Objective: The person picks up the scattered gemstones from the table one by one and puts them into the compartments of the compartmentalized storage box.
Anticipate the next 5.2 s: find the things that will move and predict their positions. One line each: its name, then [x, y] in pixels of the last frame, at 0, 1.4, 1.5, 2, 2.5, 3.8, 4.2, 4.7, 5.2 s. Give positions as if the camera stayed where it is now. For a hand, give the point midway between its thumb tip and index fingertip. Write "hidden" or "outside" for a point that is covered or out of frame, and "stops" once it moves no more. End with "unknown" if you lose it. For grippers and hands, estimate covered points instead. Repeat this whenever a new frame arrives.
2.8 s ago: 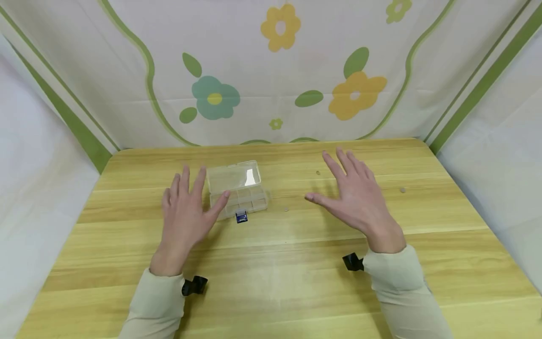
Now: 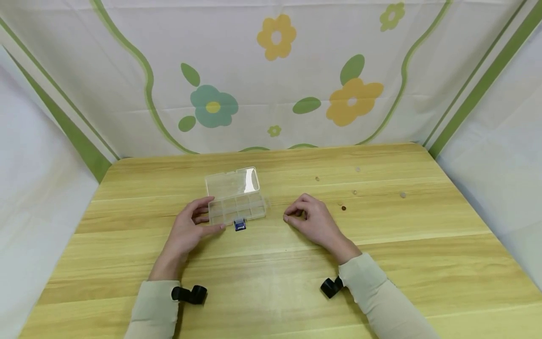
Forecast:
pale pink gemstone: [285, 218] [284, 218] [284, 218] [280, 212] [270, 204] [259, 206] hidden hidden hidden
right hand: [285, 219] [284, 219] [284, 218] [281, 213] [271, 205] [260, 209] [260, 209] [261, 209] [270, 208]

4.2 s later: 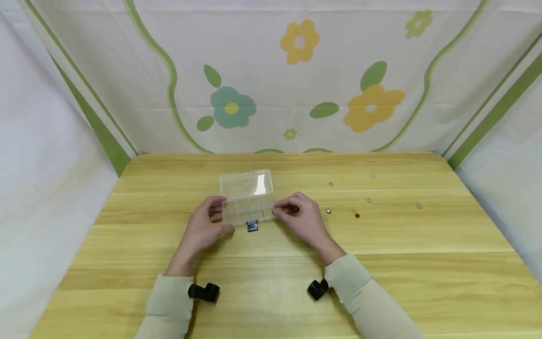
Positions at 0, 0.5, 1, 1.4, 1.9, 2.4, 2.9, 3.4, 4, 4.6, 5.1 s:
right hand: [274, 211] [274, 211] [284, 211] [313, 202] [328, 205] [329, 210] [328, 211] stops

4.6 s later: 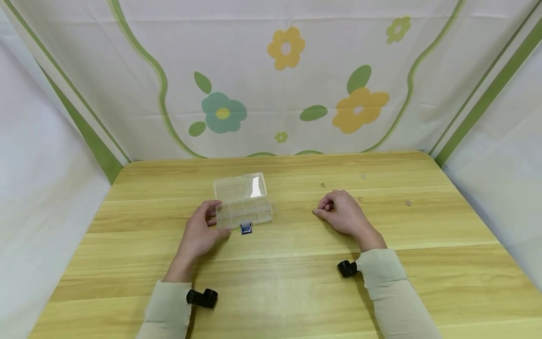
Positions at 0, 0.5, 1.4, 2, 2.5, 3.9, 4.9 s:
silvery blue gemstone: [314, 211] [313, 208] [294, 203] [280, 202] [267, 199] [263, 205] [263, 205]
right hand: [319, 212] [317, 210] [296, 203] [281, 202] [268, 200] [270, 200] [313, 185]

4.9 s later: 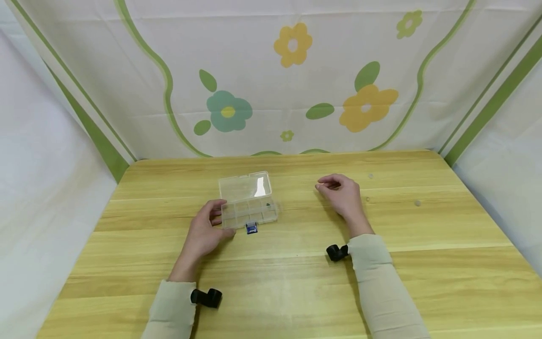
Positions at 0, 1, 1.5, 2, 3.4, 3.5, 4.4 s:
small amber gemstone: [329, 184] [329, 184] [328, 186] [327, 186] [302, 194] [300, 194] [290, 196]
right hand: [319, 184] [332, 183] [331, 184] [331, 186] [303, 192] [302, 193] [290, 196]

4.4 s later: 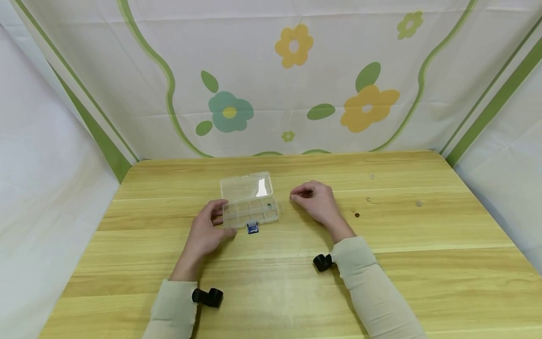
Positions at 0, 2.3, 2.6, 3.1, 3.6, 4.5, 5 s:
small amber gemstone: [290, 196] [260, 211] [260, 211] hidden hidden hidden hidden
right hand: [291, 196] [260, 213] [259, 214] [259, 215] [260, 214] [268, 206] [290, 197]

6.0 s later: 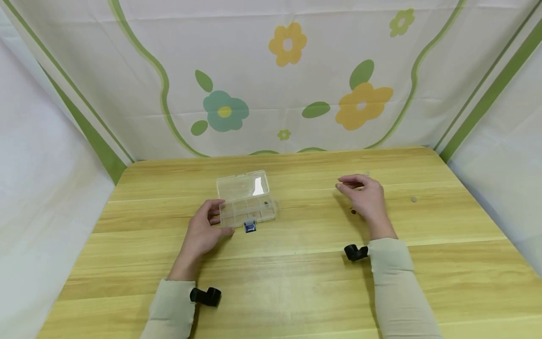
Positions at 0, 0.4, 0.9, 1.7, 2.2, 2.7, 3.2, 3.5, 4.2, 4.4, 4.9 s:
clear round gemstone: [364, 196] [364, 196] [364, 196] [363, 196] [363, 196] [361, 196] [361, 195] [362, 196] [353, 190] [344, 191] [317, 194]
right hand: [340, 182] [363, 182] [373, 187] [367, 195] [366, 196] [366, 196] [366, 196] [365, 196] [357, 190] [348, 190] [320, 195]

